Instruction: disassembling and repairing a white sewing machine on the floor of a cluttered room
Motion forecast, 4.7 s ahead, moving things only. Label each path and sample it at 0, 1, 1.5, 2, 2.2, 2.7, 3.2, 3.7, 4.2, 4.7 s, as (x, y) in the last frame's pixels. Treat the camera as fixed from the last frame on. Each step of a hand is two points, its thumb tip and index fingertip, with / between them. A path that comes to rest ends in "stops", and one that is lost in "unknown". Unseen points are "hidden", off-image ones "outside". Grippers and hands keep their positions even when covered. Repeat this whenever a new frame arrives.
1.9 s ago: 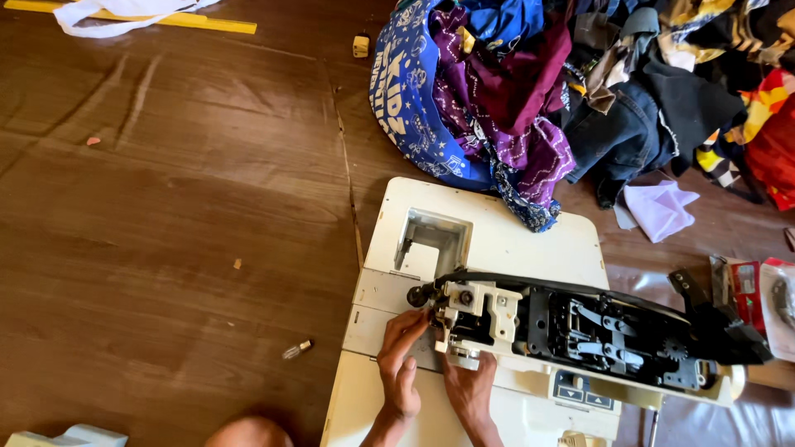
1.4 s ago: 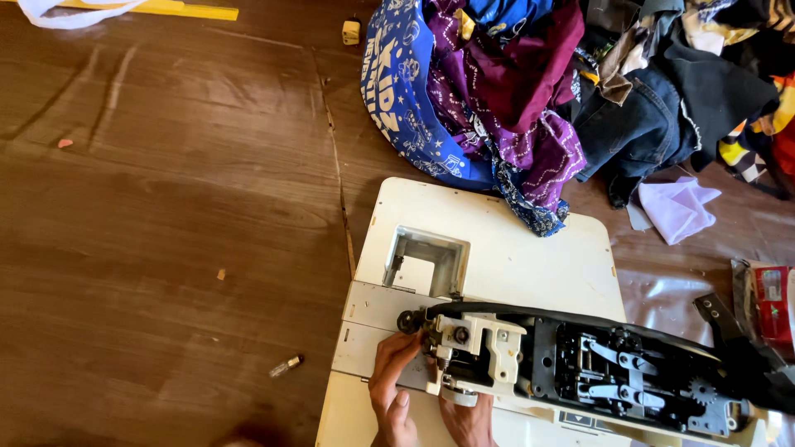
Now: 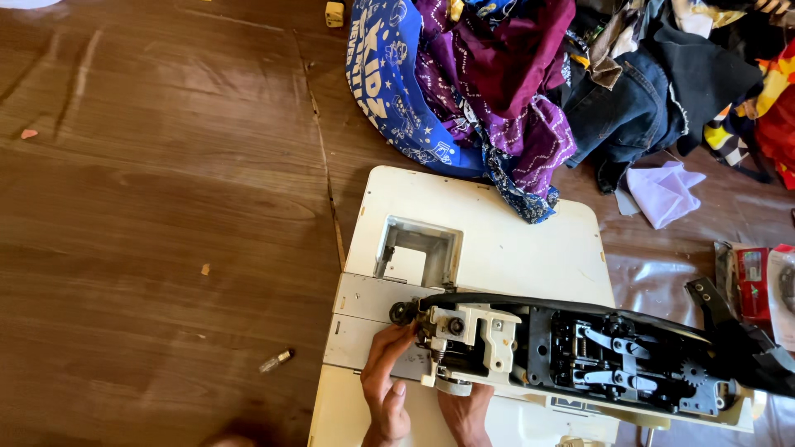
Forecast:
right hand: (435, 360)/(446, 343) (436, 360)/(440, 348) (434, 355)/(453, 330) (432, 359)/(435, 351) (431, 361)/(433, 350) (620, 437)/(640, 429) (678, 392)/(706, 404) (680, 393)/(707, 396) (674, 396)/(708, 396) (676, 400)/(707, 398)

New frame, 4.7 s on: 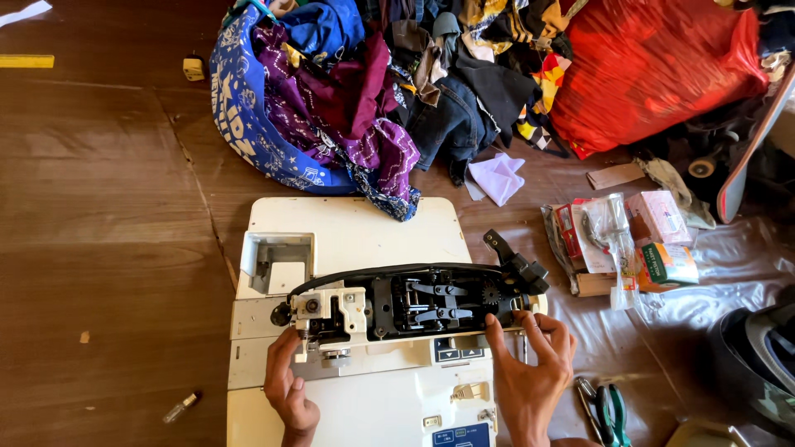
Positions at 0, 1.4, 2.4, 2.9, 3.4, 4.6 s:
left hand: (296, 380)/(299, 337) (401, 340)/(404, 317) (399, 339)/(399, 325) (388, 363)/(397, 320) (408, 362)/(398, 321) (339, 350)/(315, 331)
right hand: (490, 321)/(511, 314) (486, 340)/(515, 304) (482, 341)/(517, 306) (479, 335)/(500, 291) (488, 329)/(501, 289) (487, 328)/(499, 290)

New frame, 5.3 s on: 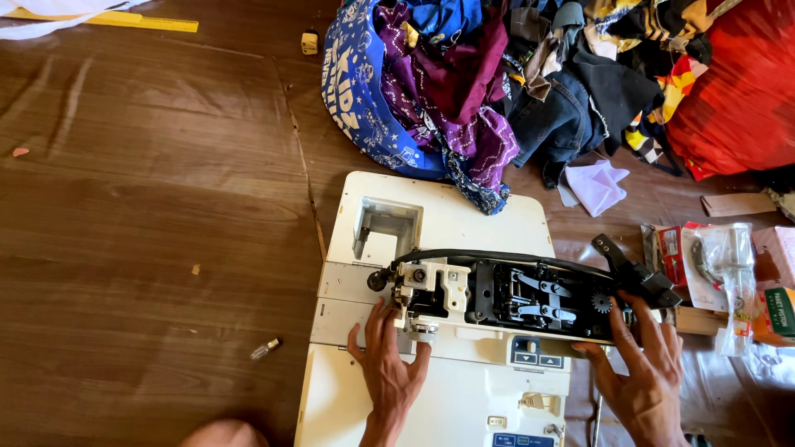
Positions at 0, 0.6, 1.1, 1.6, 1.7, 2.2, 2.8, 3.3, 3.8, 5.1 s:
left hand: (422, 339)/(402, 311) (424, 339)/(403, 313) (418, 342)/(399, 309) (423, 345)/(402, 311) (423, 349)/(402, 312) (422, 352)/(404, 314) (419, 349)/(404, 312) (413, 343)/(397, 305) (411, 351)/(395, 305) (403, 349)/(394, 308)
right hand: (581, 342)/(609, 304) (579, 342)/(610, 304) (581, 343)/(613, 299) (583, 346)/(617, 301) (584, 345)/(617, 300) (582, 344)/(617, 299) (579, 346)/(626, 313) (493, 341)/(509, 295) (490, 342)/(505, 293) (528, 334)/(523, 298)

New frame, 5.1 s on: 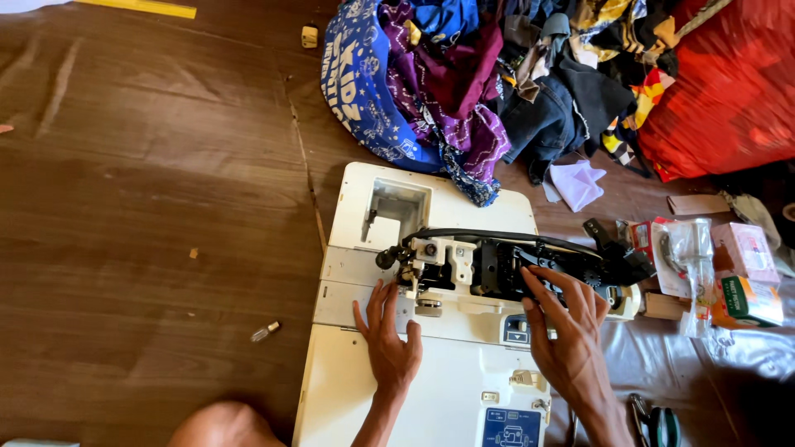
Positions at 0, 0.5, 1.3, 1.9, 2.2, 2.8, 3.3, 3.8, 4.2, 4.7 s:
right hand: (528, 304)/(525, 270) (527, 300)/(527, 274) (529, 297)/(527, 273) (528, 304)/(527, 275) (526, 312)/(534, 275) (467, 340)/(465, 314) (424, 329)/(421, 313) (414, 320)/(415, 311) (410, 325)/(406, 316) (408, 325)/(398, 319)

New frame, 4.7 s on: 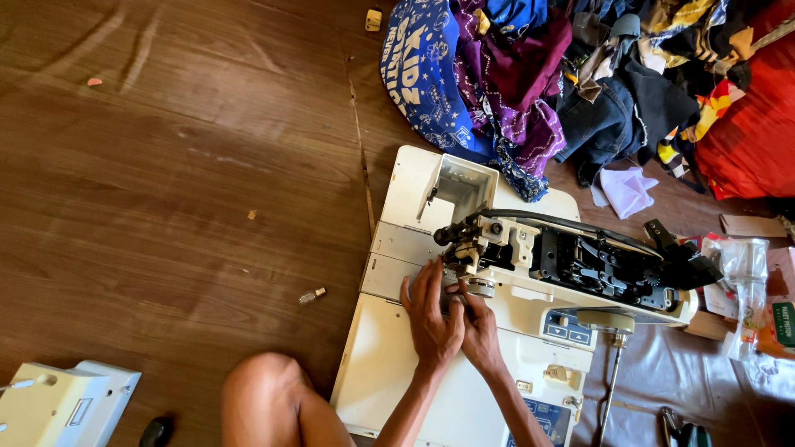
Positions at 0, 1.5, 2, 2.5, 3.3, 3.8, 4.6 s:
right hand: (454, 304)/(444, 297) (453, 310)/(446, 296) (612, 351)/(608, 336) (737, 292)/(664, 280) (706, 304)/(678, 273) (700, 286)/(679, 309) (699, 292)/(666, 294)

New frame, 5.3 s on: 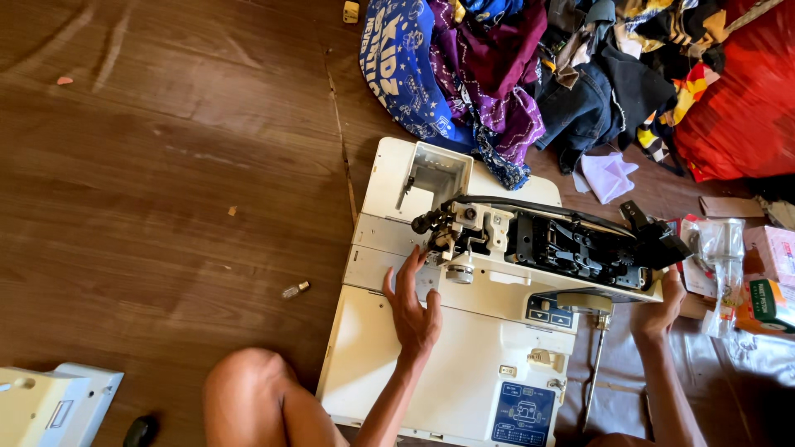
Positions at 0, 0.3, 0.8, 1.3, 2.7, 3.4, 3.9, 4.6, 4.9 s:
right hand: (668, 275)/(645, 276) (660, 272)/(640, 267) (660, 269)/(638, 263) (659, 266)/(645, 249) (668, 262)/(655, 282) (674, 266)/(656, 282) (675, 269)/(659, 286) (675, 271)/(654, 287) (678, 270)/(644, 270)

